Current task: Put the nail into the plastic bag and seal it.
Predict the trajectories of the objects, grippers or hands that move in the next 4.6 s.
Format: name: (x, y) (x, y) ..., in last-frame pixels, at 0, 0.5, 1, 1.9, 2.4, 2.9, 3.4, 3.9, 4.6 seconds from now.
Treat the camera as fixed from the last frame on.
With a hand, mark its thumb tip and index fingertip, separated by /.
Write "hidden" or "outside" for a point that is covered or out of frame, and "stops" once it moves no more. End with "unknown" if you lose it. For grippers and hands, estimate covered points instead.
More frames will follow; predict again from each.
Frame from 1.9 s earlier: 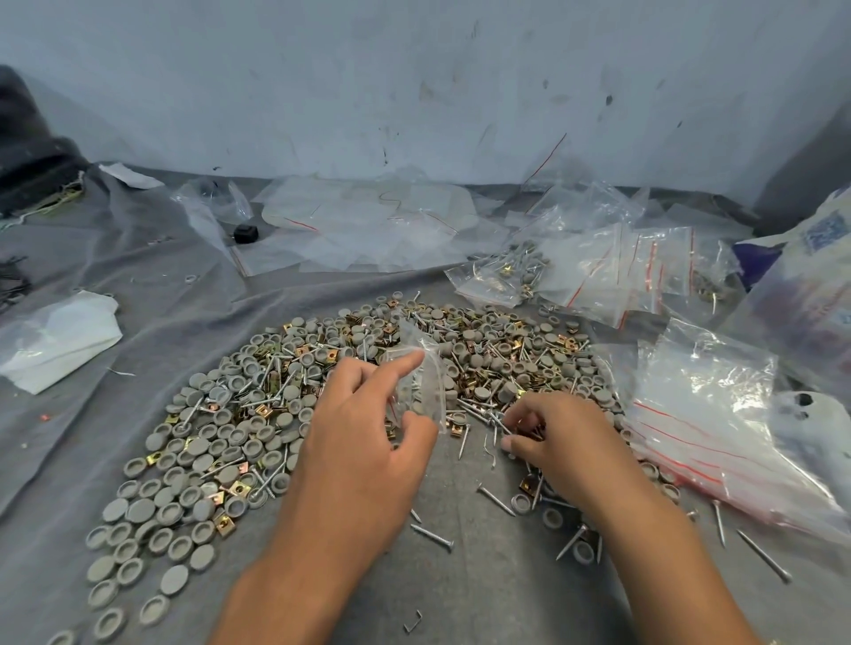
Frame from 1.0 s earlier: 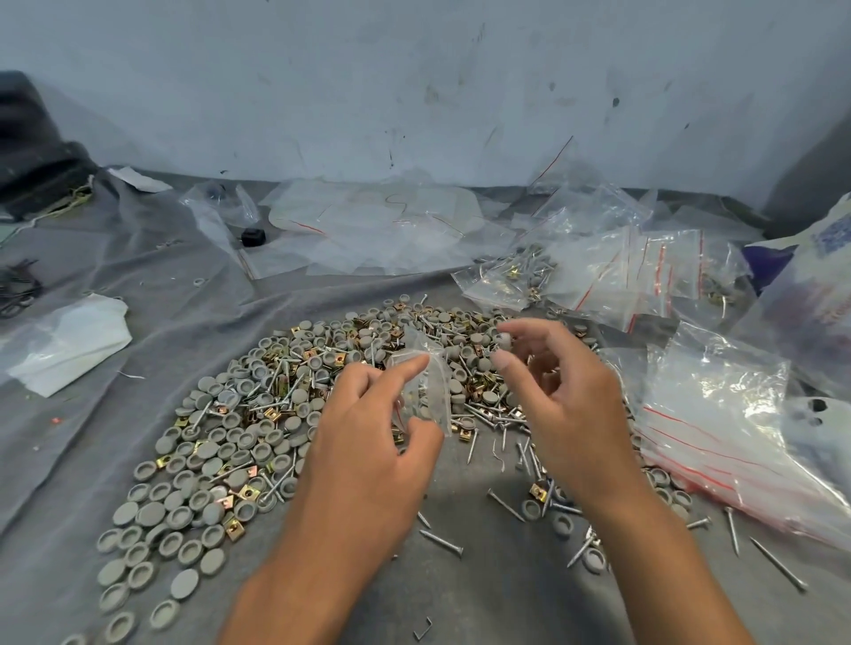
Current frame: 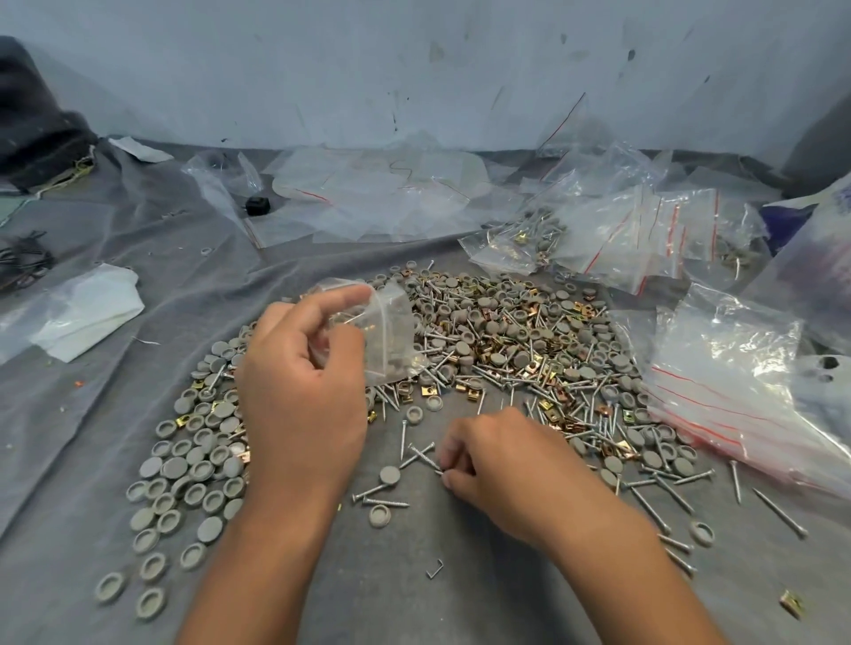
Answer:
clear zip bag with pale seal: (378, 332) (371, 337) (355, 339) (346, 339) (348, 338) (372, 350) (355, 336) (356, 338) (364, 341)
steel nail: (424, 457) (424, 461) (436, 402) hidden hidden hidden hidden hidden hidden
steel nail: (418, 456) (418, 456) (418, 456) (418, 456) (417, 455) (390, 325) hidden hidden hidden
steel nail: (370, 492) (370, 492) (370, 492) (370, 492) (370, 492) (370, 492) (370, 492) (370, 491) (396, 469)
left hand: (343, 322)/(377, 285) (352, 329)/(376, 286) (337, 335)/(357, 287) (335, 342)/(355, 285) (338, 342)/(355, 286) (381, 354)/(399, 300) (349, 344)/(365, 289) (348, 347)/(362, 288) (355, 347)/(369, 292)
right hand: (444, 468)/(440, 463) (432, 446)/(437, 447) (440, 404)/(431, 413) (404, 455)/(385, 435) (418, 446)/(410, 438) (385, 332)/(381, 319) (359, 503)/(355, 481) (370, 475)/(373, 470) (406, 462)/(407, 453)

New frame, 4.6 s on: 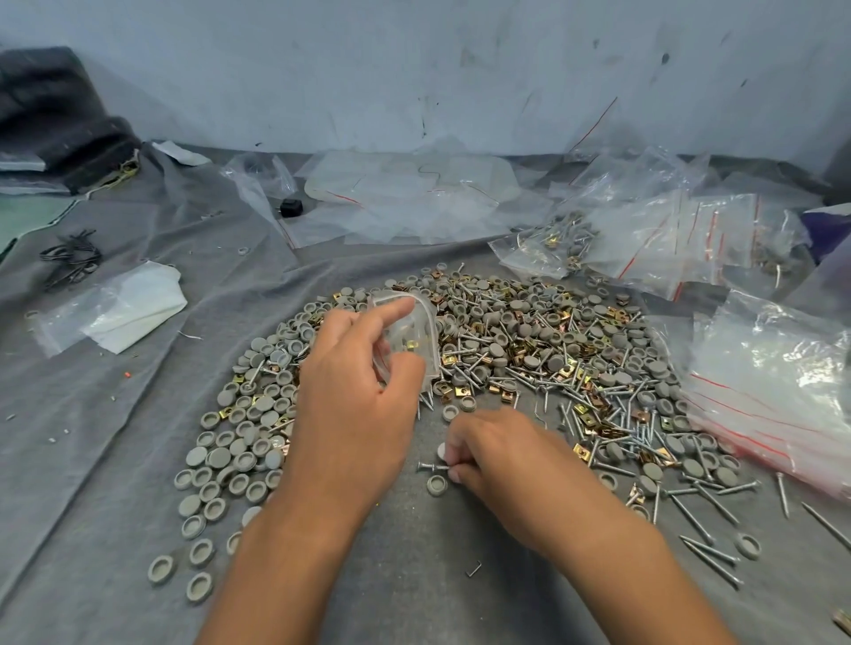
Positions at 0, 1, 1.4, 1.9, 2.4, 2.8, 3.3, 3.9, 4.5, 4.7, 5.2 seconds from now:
clear zip bag with pale seal: (412, 338) (438, 348) (342, 316) (296, 343) (345, 357) (343, 351) (324, 352) (347, 355) (320, 349) (326, 350) (353, 357)
square brass clip: (380, 480) (380, 480) (380, 480) (380, 480) (380, 480) (380, 480) (373, 424) (362, 333) hidden hidden hidden
square brass clip: hidden hidden hidden (362, 419) (362, 419) (362, 419) (362, 419) (362, 419) (369, 413) (374, 373) (362, 330)
left hand: (405, 344)/(416, 291) (438, 355)/(450, 301) (311, 316)/(343, 263) (279, 329)/(315, 304) (341, 363)/(367, 325) (323, 349)/(360, 314) (300, 343)/(343, 311) (333, 350)/(368, 313) (294, 340)/(335, 305) (300, 343)/(340, 308) (352, 355)/(375, 317)
right hand: (444, 460)/(445, 451) (468, 323)/(464, 300) (435, 391)/(423, 383) (389, 399)/(393, 390) (377, 326)/(380, 319) (390, 326)/(386, 327) (358, 498)/(369, 452) (362, 339)/(362, 321) (378, 412)/(366, 404) (383, 376)/(367, 362) (363, 341)/(374, 312)

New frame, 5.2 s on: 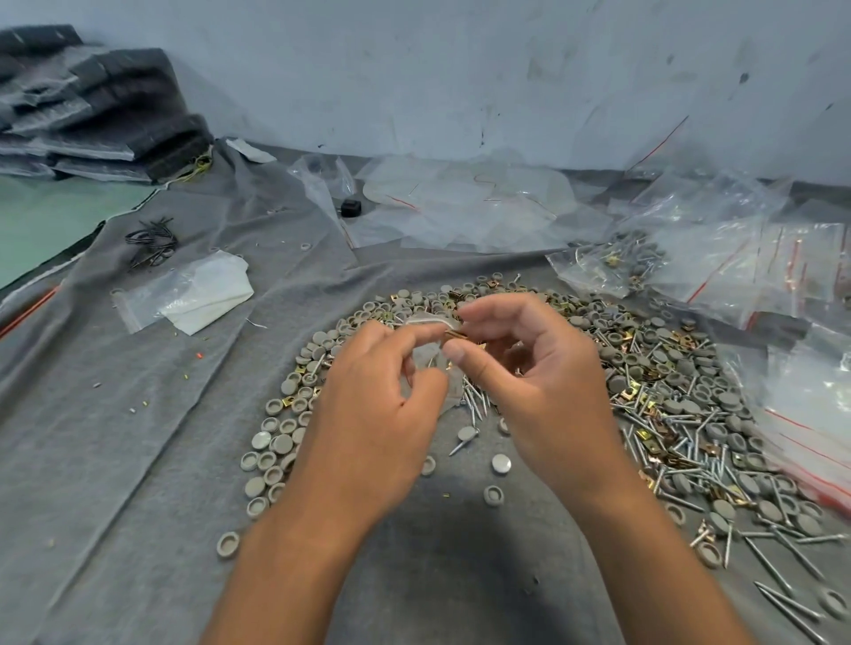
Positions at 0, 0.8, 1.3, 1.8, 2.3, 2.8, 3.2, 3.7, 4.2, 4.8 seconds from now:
clear zip bag with pale seal: (432, 359) (398, 346) (396, 345) (400, 346) (421, 346) (455, 368) (455, 364) (477, 365) (487, 361) (532, 398)
square brass clip: (415, 438) (415, 438) (415, 438) (415, 435) (481, 330) (472, 342) (474, 344) (523, 323) hidden hidden
left hand: (436, 358)/(454, 322) (377, 335)/(406, 297) (372, 333)/(401, 296) (378, 336)/(407, 298) (410, 350)/(436, 315) (477, 344)/(475, 343) (498, 350)/(486, 341) (476, 359)/(497, 337) (458, 338)/(473, 286) (545, 330)/(563, 326)
right hand: (447, 345)/(460, 317) (431, 417)/(422, 402) (443, 398)/(442, 393) (410, 434)/(406, 413) (479, 334)/(474, 338) (485, 341)/(478, 341) (486, 342)/(482, 342) (541, 318)/(530, 331) (539, 346)/(549, 333) (547, 345)/(523, 330)

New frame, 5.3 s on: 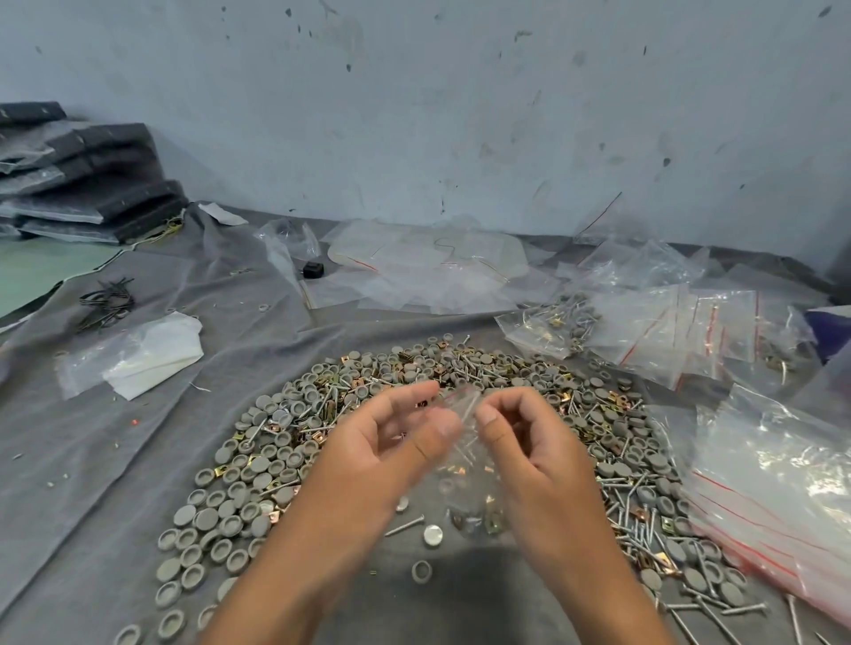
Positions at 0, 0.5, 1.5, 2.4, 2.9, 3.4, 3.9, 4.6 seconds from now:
clear zip bag with pale seal: (465, 465) (457, 460) (478, 459) (479, 479) (478, 485) (484, 488) stops
left hand: (463, 426)/(450, 392) (445, 425)/(450, 407) (442, 411)/(419, 380) (470, 429)/(452, 384) (471, 428)/(458, 394) (467, 439)/(451, 409) (500, 446)/(472, 399) (492, 448)/(470, 410)
right hand: (478, 406)/(472, 425) (500, 399)/(492, 399) (526, 399)/(512, 397) (480, 430)/(520, 358) (482, 428)/(524, 357) (499, 431)/(531, 386) (505, 433)/(538, 392) (502, 442)/(535, 386)

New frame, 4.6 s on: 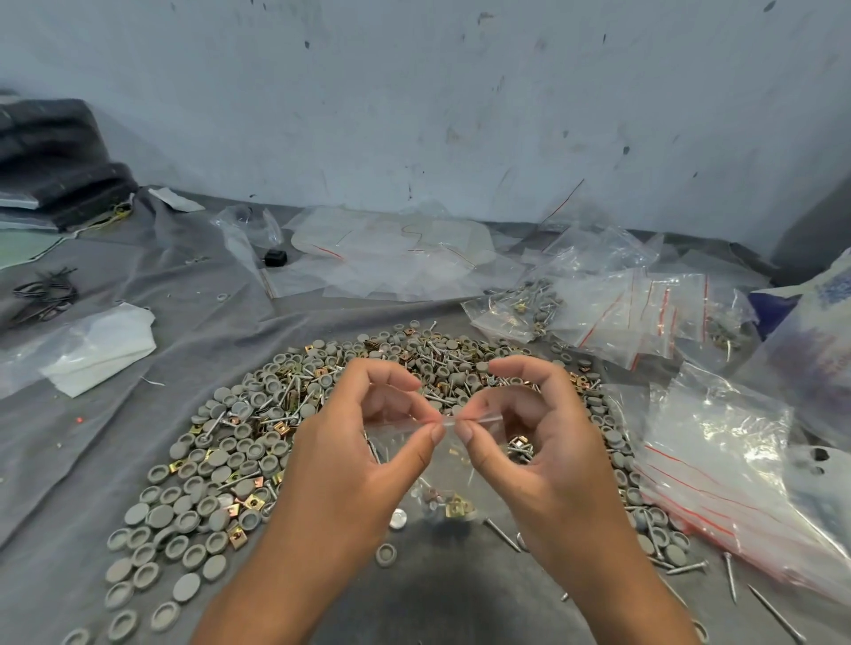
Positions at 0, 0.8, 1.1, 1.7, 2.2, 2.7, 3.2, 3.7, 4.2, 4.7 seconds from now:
clear zip bag with pale seal: (444, 472) (436, 484) (436, 485) (434, 488) (440, 484) (439, 483) (454, 470) (452, 466) (460, 473) (437, 483)
left hand: (447, 429)/(424, 393) (459, 448)/(398, 388) (454, 461)/(396, 402) (442, 452)/(395, 407) (454, 441)/(405, 393) (449, 437)/(408, 403) (433, 432)/(398, 396) (424, 425)/(381, 420) (444, 432)/(415, 411) (439, 430)/(407, 409)
right hand: (457, 423)/(488, 367) (444, 443)/(477, 372) (438, 445)/(475, 376) (432, 450)/(464, 390) (448, 433)/(483, 377) (449, 427)/(473, 381) (479, 421)/(499, 373) (465, 443)/(499, 372) (469, 437)/(484, 384) (456, 434)/(485, 386)

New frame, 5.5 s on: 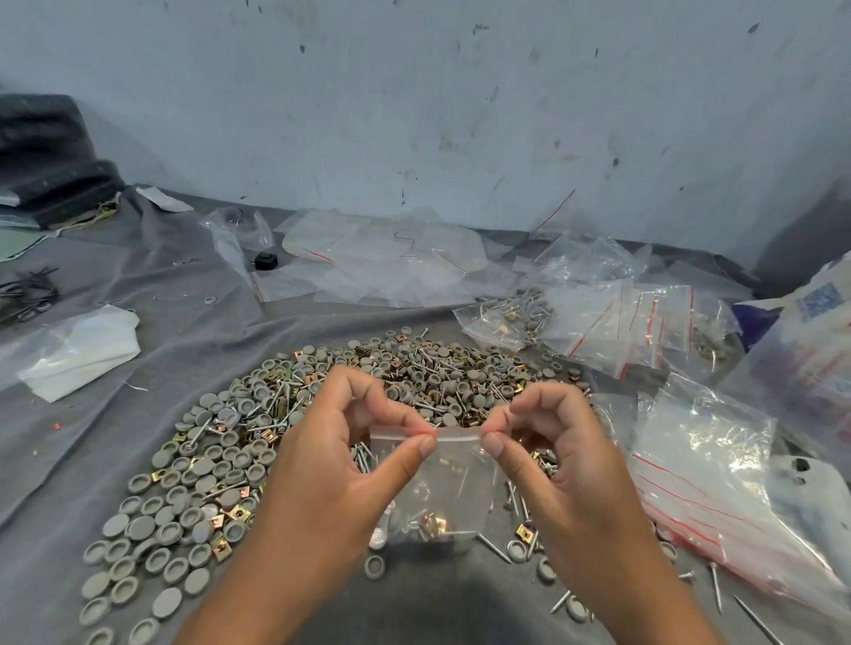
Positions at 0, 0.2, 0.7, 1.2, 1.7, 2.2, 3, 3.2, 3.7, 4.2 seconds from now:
clear zip bag with pale seal: (436, 485) (435, 493) (437, 500) (471, 361) (657, 326) stops
clear zip bag with red seal: hidden hidden hidden hidden hidden (680, 450) (685, 433) (600, 403) (444, 439) (427, 427)
left hand: (438, 440)/(392, 423) (448, 456)/(375, 431) (458, 453)/(408, 434) (392, 387)/(356, 344) (373, 383)/(348, 345) (393, 398)/(374, 362) (403, 423)/(410, 377) (428, 417)/(436, 389) (446, 439)/(443, 446) (390, 413)/(384, 416)
right hand: (488, 445)/(506, 419) (481, 440)/(501, 400) (479, 476)/(463, 444) (493, 288)/(491, 299) (603, 345)/(606, 343) (691, 427)/(690, 405) (690, 395)/(682, 409) (612, 378)/(623, 340) (445, 413)/(475, 397) (486, 449)/(507, 434)

